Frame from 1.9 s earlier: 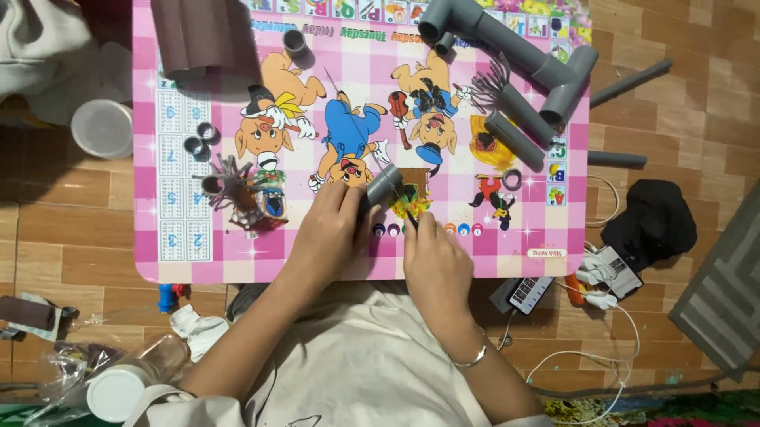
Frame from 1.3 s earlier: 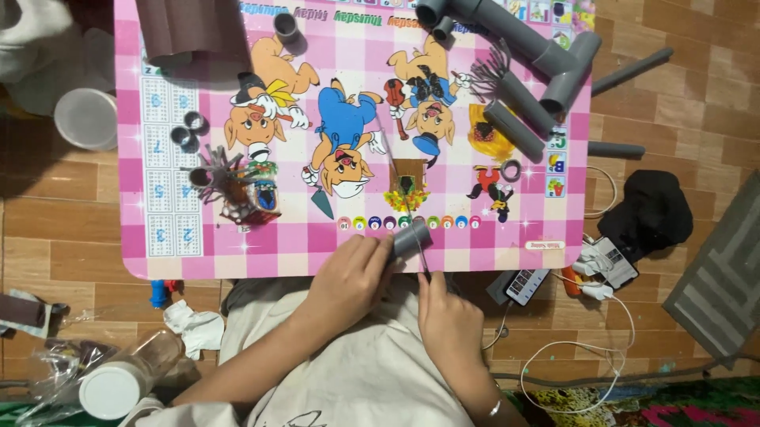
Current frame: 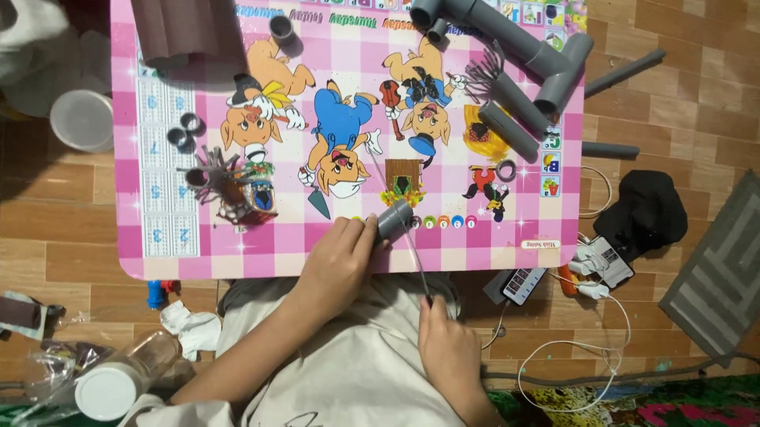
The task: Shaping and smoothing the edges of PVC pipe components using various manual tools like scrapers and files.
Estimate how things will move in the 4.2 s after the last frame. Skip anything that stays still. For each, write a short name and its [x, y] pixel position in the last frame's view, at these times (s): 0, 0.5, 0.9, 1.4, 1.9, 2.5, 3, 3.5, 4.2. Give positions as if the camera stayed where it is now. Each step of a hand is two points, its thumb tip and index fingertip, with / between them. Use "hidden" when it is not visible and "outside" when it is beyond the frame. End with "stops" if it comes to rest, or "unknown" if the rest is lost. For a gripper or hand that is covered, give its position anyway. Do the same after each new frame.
gray PVC pipe with a scored end: [378, 234] [372, 228] [376, 224] [383, 243] [390, 250] [384, 242] [378, 235] [392, 239] [379, 225]
hacksaw blade with black handle: [408, 241] [403, 236] [411, 240] [409, 217] [413, 220] [411, 232] [413, 247] [425, 262] [416, 256]
left hand: [378, 239]/[375, 215] [374, 238]/[367, 230] [376, 232]/[374, 208] [394, 252]/[385, 228] [400, 261]/[389, 242] [383, 252]/[386, 229] [385, 246]/[376, 221] [398, 246]/[385, 242] [390, 235]/[380, 215]
right hand: [420, 308]/[433, 304] [411, 293]/[426, 288] [420, 313]/[433, 313] [412, 280]/[424, 289] [422, 291]/[420, 313] [418, 297]/[429, 304] [414, 314]/[425, 311] [423, 327]/[434, 332] [420, 326]/[433, 331]

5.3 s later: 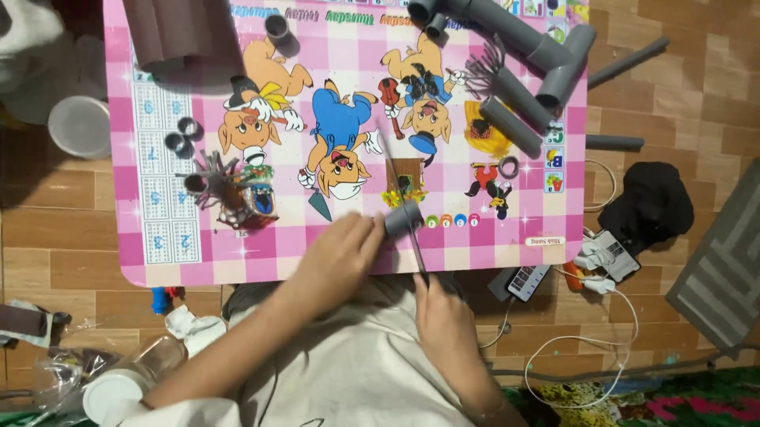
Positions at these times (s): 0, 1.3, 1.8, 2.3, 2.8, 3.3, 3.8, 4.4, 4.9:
gray PVC pipe with a scored end: [382, 230] [353, 96] [362, 132] [359, 134] [369, 147] [358, 185] [332, 170] stops
hacksaw blade with black handle: [408, 219] [435, 140] [432, 116] [429, 115] [435, 138] [440, 141] [424, 170] [384, 187] [382, 191]
left hand: [372, 237]/[382, 215] [360, 109]/[346, 85] [356, 119]/[384, 116] [351, 112]/[385, 107] [375, 167]/[379, 132] [364, 216]/[373, 175] [348, 187]/[337, 156] [344, 184]/[338, 159] [334, 183]/[336, 158]
right hand: [416, 284]/[423, 293] [493, 192]/[497, 165] [493, 299]/[493, 282] [479, 221]/[480, 208] [489, 200]/[497, 168] [492, 198]/[491, 182] [452, 240]/[438, 243] [416, 248]/[420, 234] [421, 243]/[426, 235]

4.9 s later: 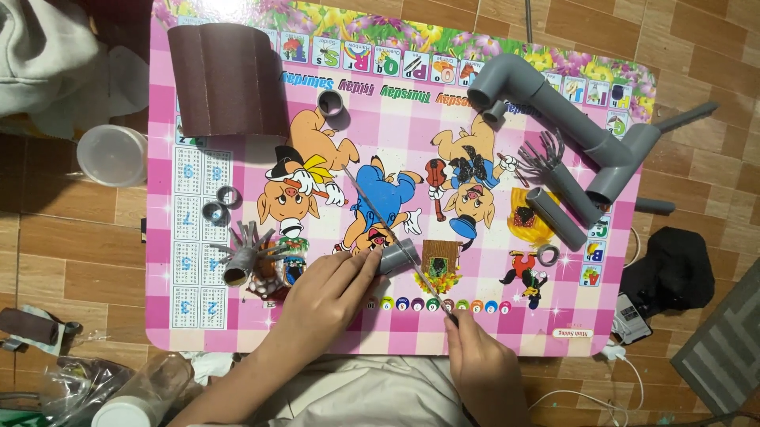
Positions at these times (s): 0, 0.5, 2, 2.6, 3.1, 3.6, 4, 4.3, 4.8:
gray PVC pipe with a scored end: [373, 268] [374, 269] [375, 274] [374, 277] [370, 282] [347, 266] stops
hacksaw blade with black handle: [411, 260] [411, 261] [423, 275] [500, 262] [504, 256] [504, 254] [504, 254] [504, 254] [500, 260]
left hand: [371, 274]/[376, 254] [366, 271]/[377, 256] [369, 271]/[383, 261] [368, 277]/[381, 261] [376, 381]/[378, 331] [362, 349]/[353, 317] [364, 352]/[355, 320] [354, 339]/[353, 326] [339, 370]/[346, 353]
right hand: [447, 327]/[453, 319] [445, 328]/[454, 327] [452, 343]/[462, 349] [511, 326]/[512, 307] [559, 339]/[569, 316] [556, 314]/[563, 316] [517, 355]/[542, 340] [522, 379]/[532, 370] [551, 366]/[554, 359]

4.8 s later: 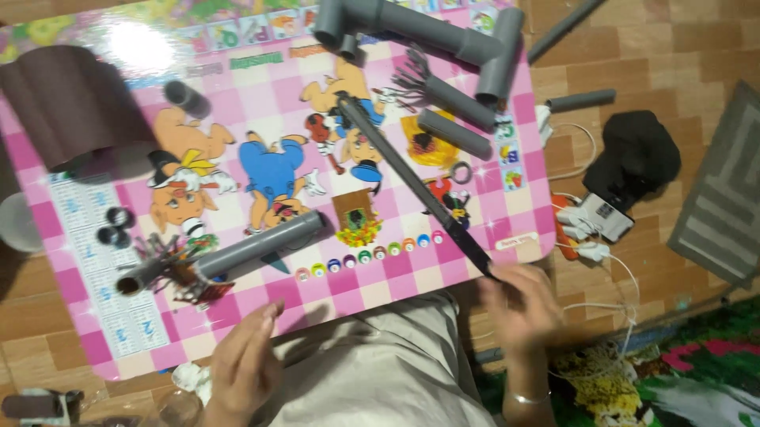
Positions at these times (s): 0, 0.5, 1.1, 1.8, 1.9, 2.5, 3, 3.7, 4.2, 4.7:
gray PVC pipe with a scored end: [261, 247] [280, 237] [285, 209] [297, 215] [299, 215] [306, 219] [304, 222] [311, 221] [302, 207] [311, 218]
hacksaw blade with black handle: [418, 190] [417, 177] [350, 189] [350, 209] [358, 215] [364, 212] [332, 194] [371, 226] [352, 204] [353, 198]
left hand: [272, 341]/[273, 322] [256, 253]/[269, 224] [259, 212]/[265, 193] [274, 215]/[285, 196] [276, 215]/[284, 197] [289, 217]/[295, 202] [287, 222]/[295, 205] [295, 223]/[302, 206] [297, 226]/[296, 198] [303, 226]/[301, 207]
right hand: [496, 274]/[496, 266] [470, 255]/[464, 234] [397, 257]/[394, 237] [401, 267]/[408, 263] [403, 276]/[413, 274] [407, 282]/[415, 290] [374, 257]/[381, 262] [400, 287]/[409, 283] [389, 275]/[402, 270] [390, 274]/[402, 268]

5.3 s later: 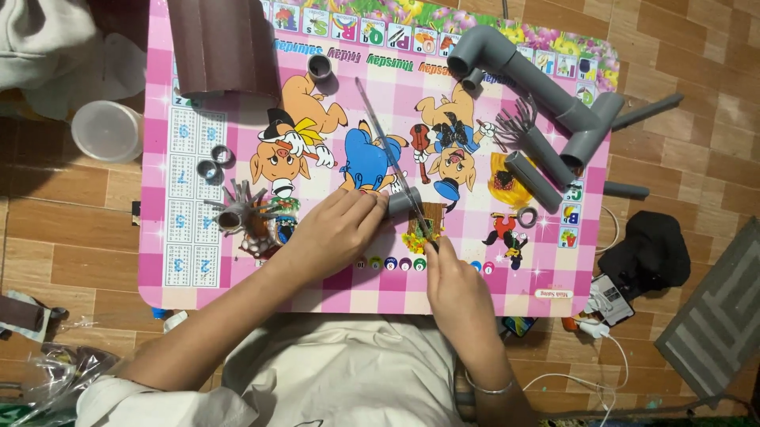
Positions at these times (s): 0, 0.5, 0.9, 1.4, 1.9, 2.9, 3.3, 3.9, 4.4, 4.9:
hacksaw blade with black handle: [400, 176] [404, 186] [416, 183] [415, 184] [423, 199] [420, 206] [415, 180] [409, 169] [407, 168] [416, 182]
right hand: [426, 255]/[433, 258] [429, 267]/[428, 274] [431, 265]/[428, 272] [433, 265]/[427, 273] [443, 279]/[449, 277] [443, 279]/[447, 277] [436, 260]/[435, 263] [427, 255]/[432, 257] [427, 254]/[434, 248] [432, 263]/[435, 265]

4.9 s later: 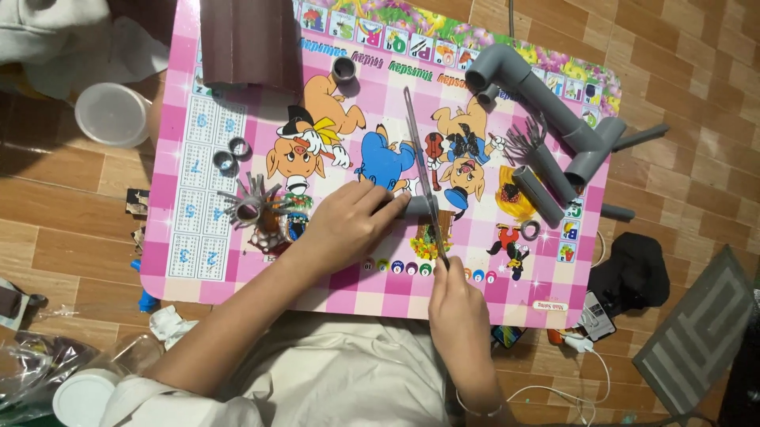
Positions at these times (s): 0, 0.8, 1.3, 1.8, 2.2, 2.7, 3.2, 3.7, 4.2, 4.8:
gray PVC pipe with a scored end: [393, 209] [392, 202] [402, 221] [407, 231] [404, 223] [403, 222] [408, 226] [411, 237] [414, 238] [412, 251]
hacksaw blade with black handle: [427, 187] [427, 185] [431, 177] [436, 179] [446, 223] [446, 224] [446, 220] [448, 196] [434, 193] [429, 223]
left hand: [389, 209]/[404, 197] [400, 215]/[403, 193] [403, 225]/[415, 207] [410, 234]/[418, 217] [406, 227]/[409, 216] [412, 225]/[407, 212] [412, 228]/[408, 221] [408, 242]/[404, 235] [423, 250]/[427, 223] [422, 257]/[423, 235]
right hand: [439, 268]/[440, 270] [443, 264]/[439, 276] [440, 258]/[443, 259] [443, 255]/[443, 265] [448, 295]/[446, 293] [449, 299]/[449, 304] [446, 293]/[447, 291] [439, 277]/[439, 274] [441, 272]/[442, 269] [439, 305]/[447, 304]

